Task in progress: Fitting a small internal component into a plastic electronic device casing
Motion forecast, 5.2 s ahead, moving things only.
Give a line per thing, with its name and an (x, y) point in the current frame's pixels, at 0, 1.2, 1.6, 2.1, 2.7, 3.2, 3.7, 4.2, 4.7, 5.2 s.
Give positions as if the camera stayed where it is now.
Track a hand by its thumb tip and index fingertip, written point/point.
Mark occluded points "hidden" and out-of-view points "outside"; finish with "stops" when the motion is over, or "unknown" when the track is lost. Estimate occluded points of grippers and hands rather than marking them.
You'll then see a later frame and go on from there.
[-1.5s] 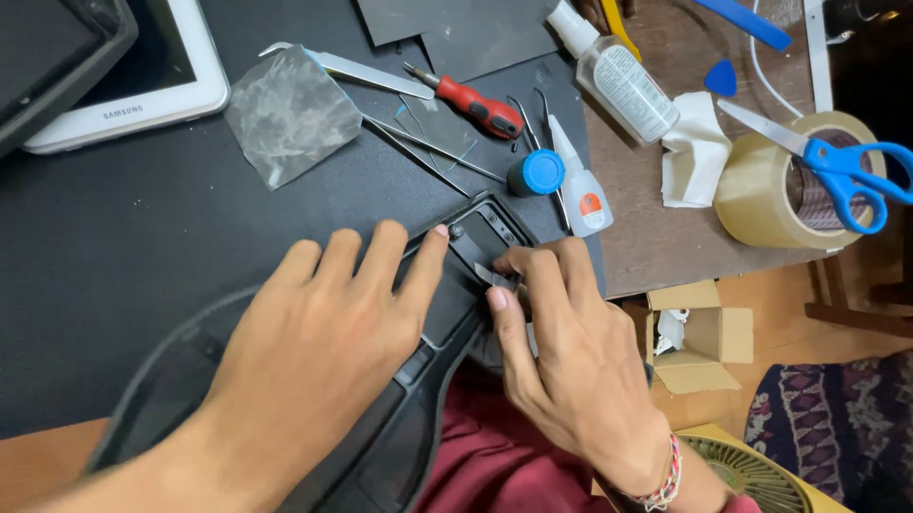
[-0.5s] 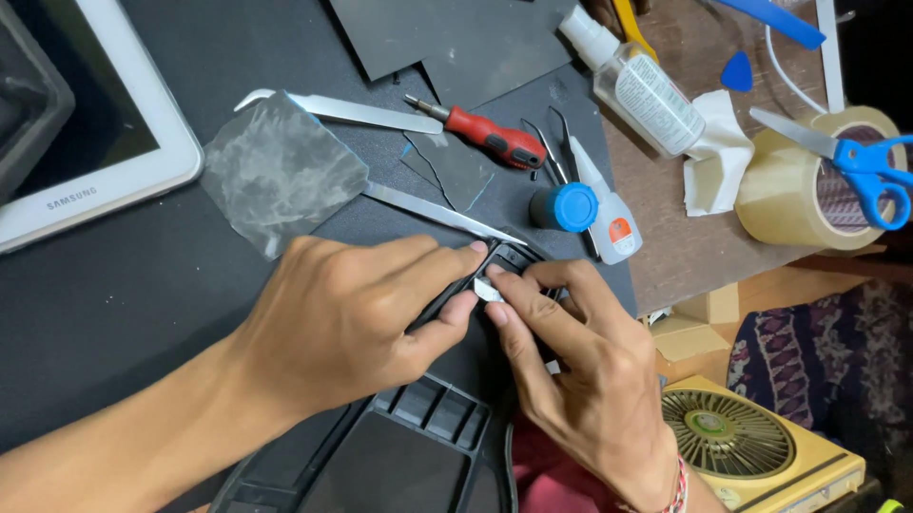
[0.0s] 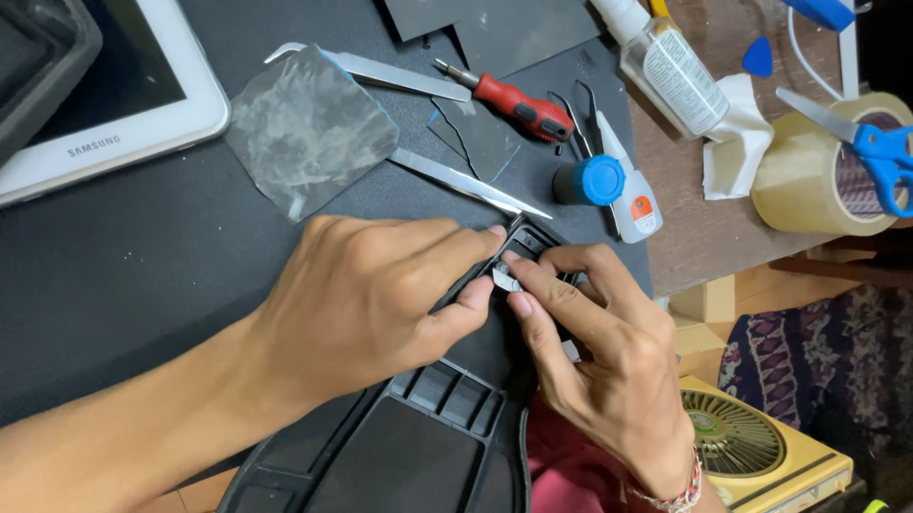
slim metal craft knife: (512, 285) (494, 279) (495, 291) (542, 323) (542, 324) (537, 319) (546, 326) (546, 327) (539, 319) (540, 319)
left hand: (483, 272)/(491, 240) (468, 271)/(456, 263) (466, 278)/(469, 250) (473, 278)/(478, 246) (472, 278)/(480, 246) stops
right hand: (522, 295)/(510, 256) (497, 289)/(495, 264) (503, 305)/(493, 265) (498, 298)/(514, 297) (497, 295)/(508, 293) (498, 295)/(511, 289) (506, 302)/(510, 292) (503, 303)/(509, 294) (501, 299)/(512, 287) (502, 299)/(511, 287)

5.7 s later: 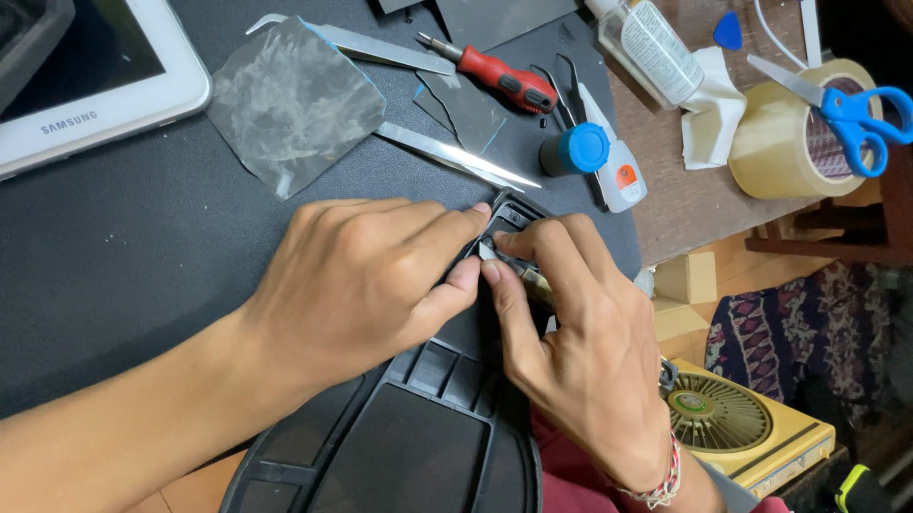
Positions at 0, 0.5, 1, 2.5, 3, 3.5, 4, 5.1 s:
slim metal craft knife: (536, 282) (538, 282) (538, 282) (552, 290) (557, 286) (558, 278) (561, 269) (561, 268)
right hand: (496, 263)/(504, 252) (499, 264)/(507, 252) (496, 266)/(505, 254) (509, 277)/(510, 257) (509, 272)/(525, 272) (509, 267)/(522, 266) (507, 259)/(508, 260) (509, 259)/(497, 247)

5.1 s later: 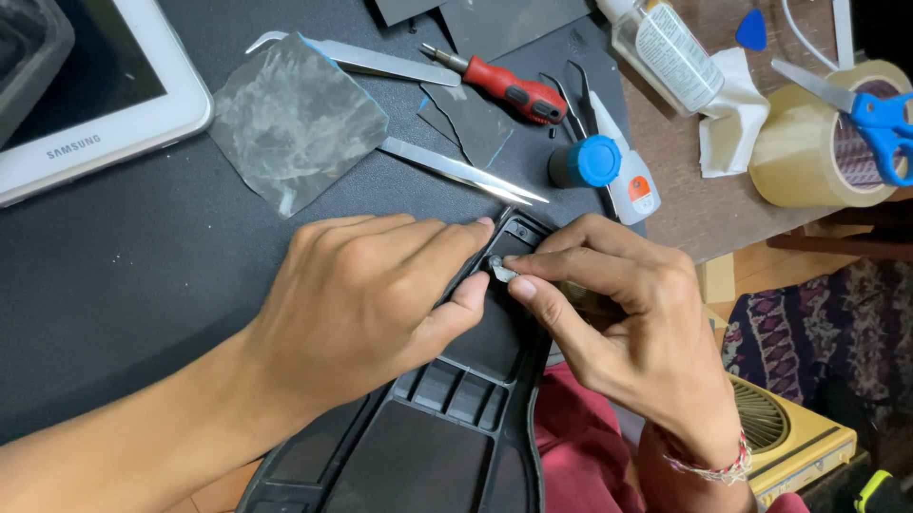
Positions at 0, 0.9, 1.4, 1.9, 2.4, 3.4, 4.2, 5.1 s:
slim metal craft knife: (568, 292) (511, 274) (551, 291) (569, 296) (571, 291) (569, 296) (560, 291) (575, 294)
right hand: (514, 282)/(502, 268) (519, 284)/(503, 263) (518, 284)/(517, 278) (518, 281)/(544, 293) (514, 280)/(541, 292) (513, 279)/(530, 298) (511, 268)/(536, 290) (517, 283)/(526, 290)

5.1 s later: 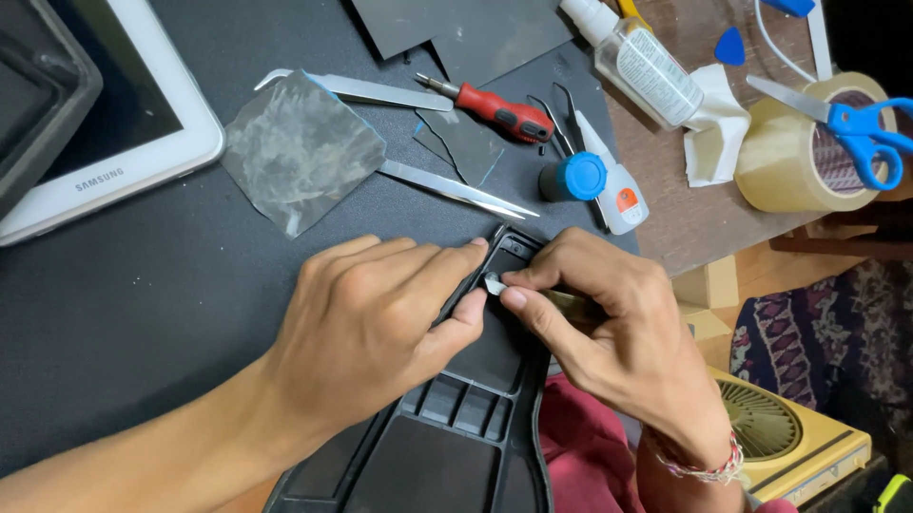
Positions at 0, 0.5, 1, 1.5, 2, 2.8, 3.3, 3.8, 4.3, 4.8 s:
slim metal craft knife: (562, 302) (558, 296) (567, 304) (559, 306) (562, 309) (509, 306) (504, 300) (570, 319) (570, 309) (571, 311)
right hand: (507, 293)/(517, 300) (506, 283)/(517, 294) (511, 296)/(520, 306) (503, 294)/(518, 306) (516, 300)/(516, 303) (518, 334)/(507, 291) (509, 320)/(507, 285) (527, 298)/(520, 281) (521, 301)/(507, 282) (522, 302)/(510, 283)

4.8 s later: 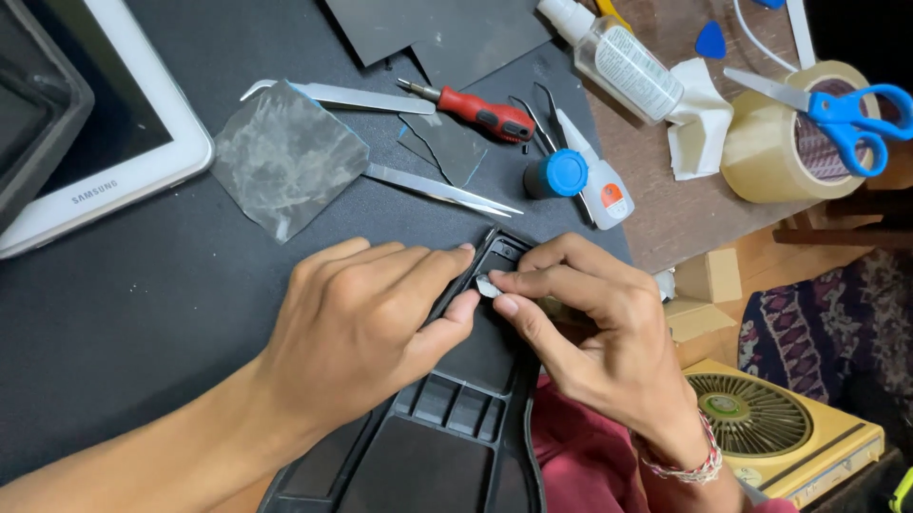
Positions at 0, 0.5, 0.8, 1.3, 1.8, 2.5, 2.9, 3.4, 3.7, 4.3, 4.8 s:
slim metal craft knife: (551, 305) (545, 301) (545, 304) (543, 306) (528, 294) (542, 310) (524, 302) (565, 319) stops
left hand: (469, 289)/(459, 260) (472, 289)/(461, 260) (469, 286)/(463, 258) (474, 287)/(463, 258) (470, 287)/(464, 258) (466, 287)/(460, 260) (467, 288)/(459, 269) (468, 295)/(458, 266) (475, 289)/(485, 279) (458, 254)/(415, 285) (455, 277)/(484, 283)
right hand: (502, 298)/(491, 280) (503, 291)/(488, 277) (501, 300)/(489, 278) (502, 297)/(489, 280) (493, 279)/(490, 278) (493, 296)/(484, 274) (490, 286)/(480, 282) (526, 313)/(531, 290) (525, 305)/(531, 301) (515, 301)/(519, 301) (507, 315)/(516, 315)

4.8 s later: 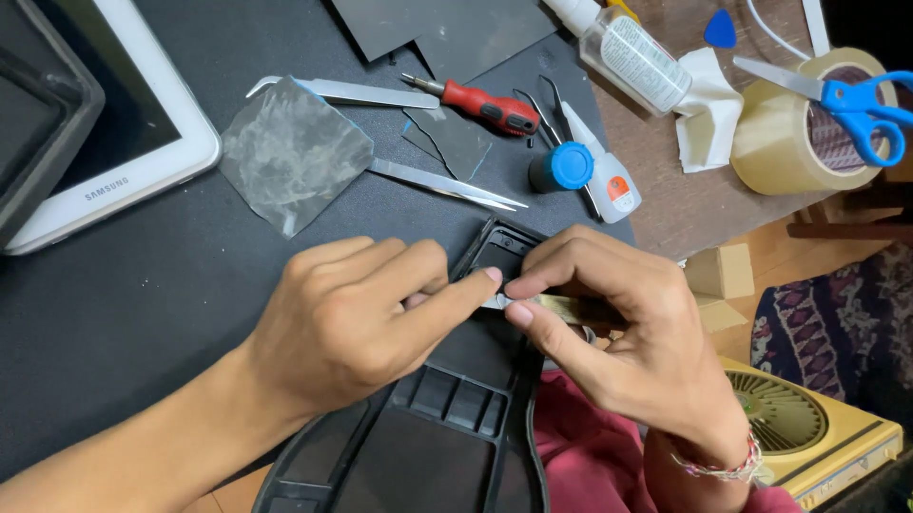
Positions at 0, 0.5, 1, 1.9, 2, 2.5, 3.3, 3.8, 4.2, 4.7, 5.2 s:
slim metal craft knife: (565, 308) (573, 298) (575, 299) (553, 301) (553, 301) (549, 292) (547, 290) (544, 296) stops
left hand: (458, 267)/(487, 274) (472, 270)/(458, 247) (475, 301)/(484, 243) (469, 277)/(473, 237) stops
right hand: (510, 305)/(520, 306) (524, 289)/(536, 296) (524, 289)/(530, 294) (502, 295)/(515, 297) (503, 295)/(518, 297) (499, 282)/(519, 290) (510, 284)/(523, 295) (503, 292)/(517, 299) stops

